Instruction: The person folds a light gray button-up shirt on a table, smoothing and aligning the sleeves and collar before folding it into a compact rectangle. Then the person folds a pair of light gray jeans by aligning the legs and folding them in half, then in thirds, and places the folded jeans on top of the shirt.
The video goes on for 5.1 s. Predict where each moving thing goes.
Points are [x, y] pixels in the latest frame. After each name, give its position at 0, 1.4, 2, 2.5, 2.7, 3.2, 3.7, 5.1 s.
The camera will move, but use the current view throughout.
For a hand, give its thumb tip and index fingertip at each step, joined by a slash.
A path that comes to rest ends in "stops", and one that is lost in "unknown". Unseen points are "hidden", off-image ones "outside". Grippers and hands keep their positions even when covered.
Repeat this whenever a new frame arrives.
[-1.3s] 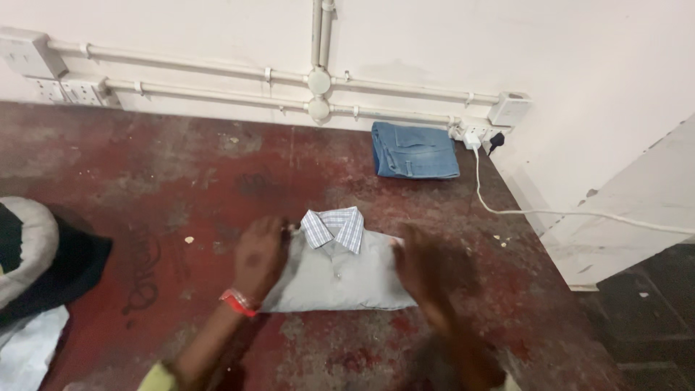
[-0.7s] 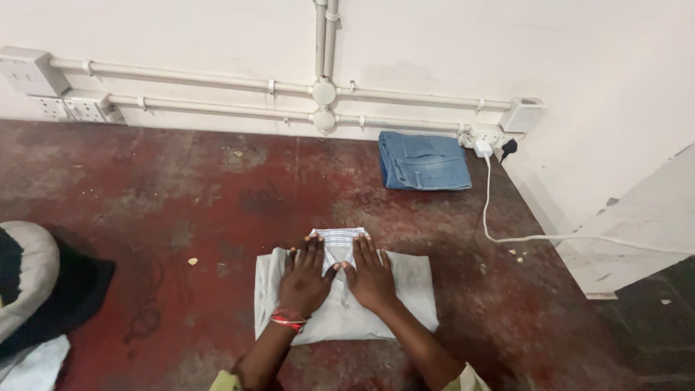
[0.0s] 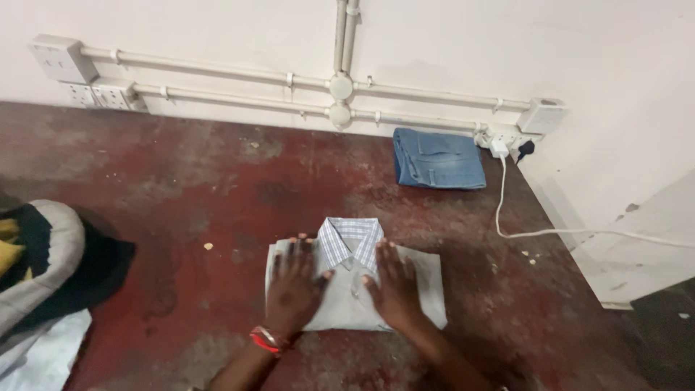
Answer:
light gray shirt with plaid collar: [354, 285] [353, 289] [383, 252] [423, 153] [429, 145] [440, 144] [446, 131] [404, 149]
left hand: [324, 271]/[303, 239] [288, 290]/[284, 295] [324, 226]/[317, 217] [379, 153]/[367, 148] [392, 147]/[381, 152] [401, 150]/[396, 149] [433, 156]/[426, 135] [264, 200]/[261, 172]
right hand: [365, 278]/[382, 245] [416, 288]/[416, 297] [428, 261]/[422, 254] [474, 160]/[489, 146] [482, 148]/[498, 136] [489, 145]/[506, 132] [436, 142]/[449, 129] [269, 195]/[271, 171]

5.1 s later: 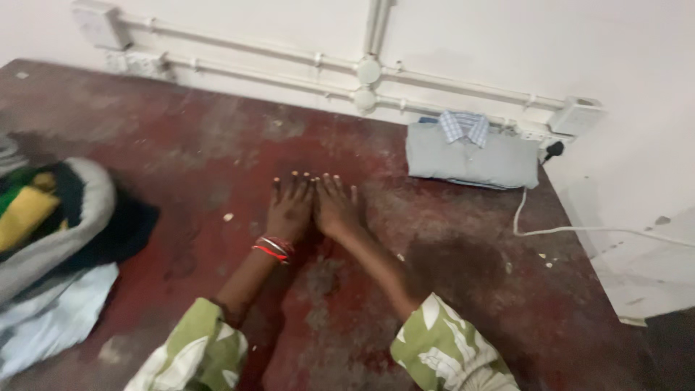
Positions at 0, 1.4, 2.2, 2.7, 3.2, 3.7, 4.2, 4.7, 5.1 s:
light gray jeans: hidden outside outside outside [75, 249] [275, 234] [328, 231] [343, 242] [336, 261]
dark navy garment: hidden outside [21, 287] stops
left hand: [313, 208]/[313, 180] outside outside outside [283, 242]/[281, 233] [429, 293]/[432, 280] [328, 277]/[334, 258] [298, 287]/[310, 269] [267, 322]/[275, 308]
right hand: [318, 203]/[322, 180] [149, 277]/[157, 234] [115, 302]/[106, 298] [119, 323]/[105, 305] [123, 319]/[106, 289] [204, 280]/[220, 234] [430, 178]/[446, 151] [461, 251]/[474, 229] [504, 265]/[530, 245]

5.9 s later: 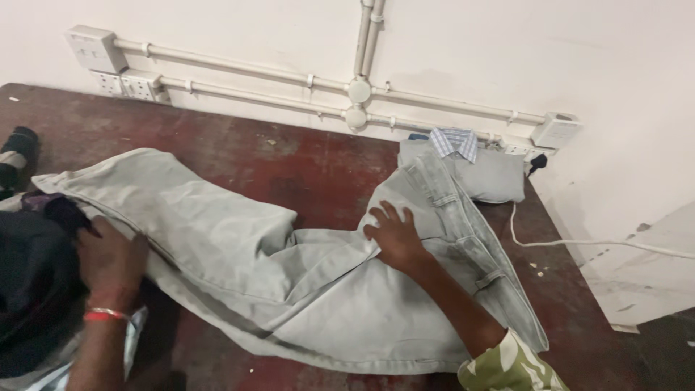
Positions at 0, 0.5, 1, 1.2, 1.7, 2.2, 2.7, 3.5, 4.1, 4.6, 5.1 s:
light gray jeans: [315, 282] [294, 276] [274, 261] [267, 269] [280, 271] [291, 272] [298, 174] [294, 254] [287, 258] [288, 284] [305, 231]
left hand: [150, 238]/[112, 223] [121, 187]/[126, 170] [2, 227]/outside outside [111, 214]/[113, 199] [118, 149]/[108, 149] unknown
right hand: [377, 253]/[369, 238] [403, 229]/[404, 214] [383, 164]/[398, 134] [384, 187]/[393, 164] [411, 240]/[415, 223] [454, 188]/[461, 195] [500, 161]/[503, 162] [412, 271]/[412, 247] [492, 328]/[476, 297] [512, 342]/[507, 328] [476, 227]/[472, 220]

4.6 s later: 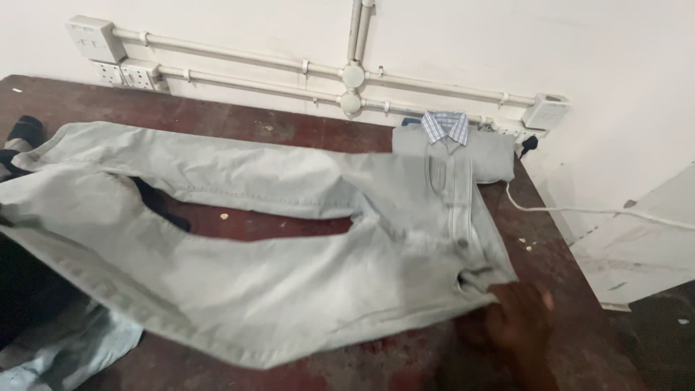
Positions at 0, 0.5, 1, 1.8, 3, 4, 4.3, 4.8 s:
light gray jeans: [288, 255] [303, 208] [302, 193] [292, 202] [350, 221] [359, 229] [371, 230] [371, 224]
left hand: [72, 205]/[77, 189] [66, 104]/[67, 99] [161, 128]/[163, 116] [193, 187]/[172, 186] [233, 195]/[233, 179] [253, 232]/[230, 210] [227, 211]/[220, 212] [229, 204]/[222, 204]
right hand: [497, 302]/[492, 289] [465, 201]/[461, 194] [447, 185]/[443, 177] [460, 227]/[465, 228] [316, 225]/[324, 199] [385, 211]/[391, 195] [421, 219]/[421, 209] [323, 194]/[339, 172]

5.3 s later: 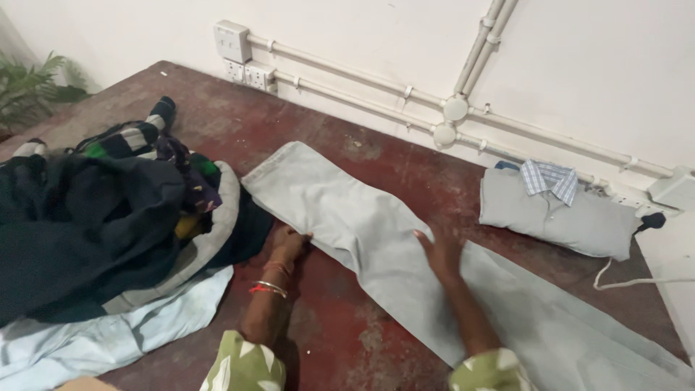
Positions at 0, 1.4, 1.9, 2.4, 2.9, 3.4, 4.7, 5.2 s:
light gray jeans: [445, 277] [474, 288] [473, 287] [474, 290] [472, 290] [471, 293] [471, 319] [468, 316]
left hand: [312, 235]/[309, 233] [281, 205]/[273, 200] [287, 209]/[277, 198] [283, 209]/[274, 202] [291, 211]/[274, 201] [288, 207]/[277, 201] [308, 214]/[295, 199] [310, 211]/[297, 199]
right hand: [416, 234]/[430, 222] [415, 232]/[421, 221] [420, 220]/[428, 218] [420, 221]/[425, 217] [362, 283]/[366, 265] [368, 281]/[365, 274] [512, 284]/[523, 297] [512, 271]/[517, 276]

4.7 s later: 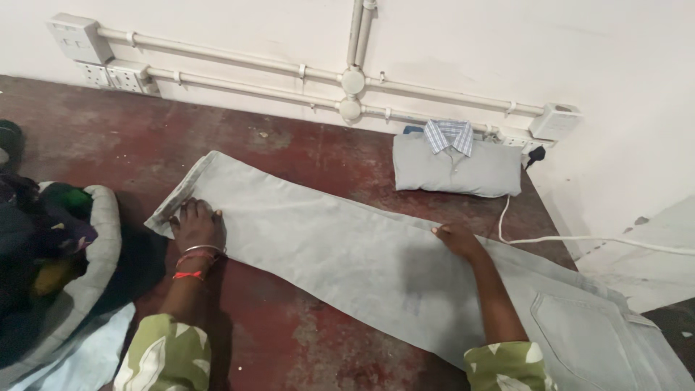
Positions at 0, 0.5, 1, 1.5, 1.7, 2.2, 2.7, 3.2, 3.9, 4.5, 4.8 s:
light gray jeans: [402, 272] [399, 269] [397, 269] [395, 267] [400, 268] [396, 267] [408, 274] [404, 268] [417, 278] [452, 289] [457, 290]
left hand: [219, 213]/[199, 200] [221, 209]/[203, 200] [323, 204]/[329, 193] [338, 198]/[336, 190] [339, 195]/[336, 190] [331, 205]/[317, 181] [297, 207]/[285, 186] [232, 196]/[212, 176] [214, 186]/[215, 180] [333, 279]/[345, 245] [341, 283]/[357, 255]
right hand: [432, 229]/[444, 238] [429, 218]/[435, 221] [430, 224]/[433, 226] [432, 222]/[437, 221] [435, 219]/[439, 218] [426, 223]/[430, 218] [309, 226]/[335, 205] [305, 223]/[331, 203] [314, 245]/[337, 221] [380, 218]/[366, 215] [367, 216]/[381, 204]

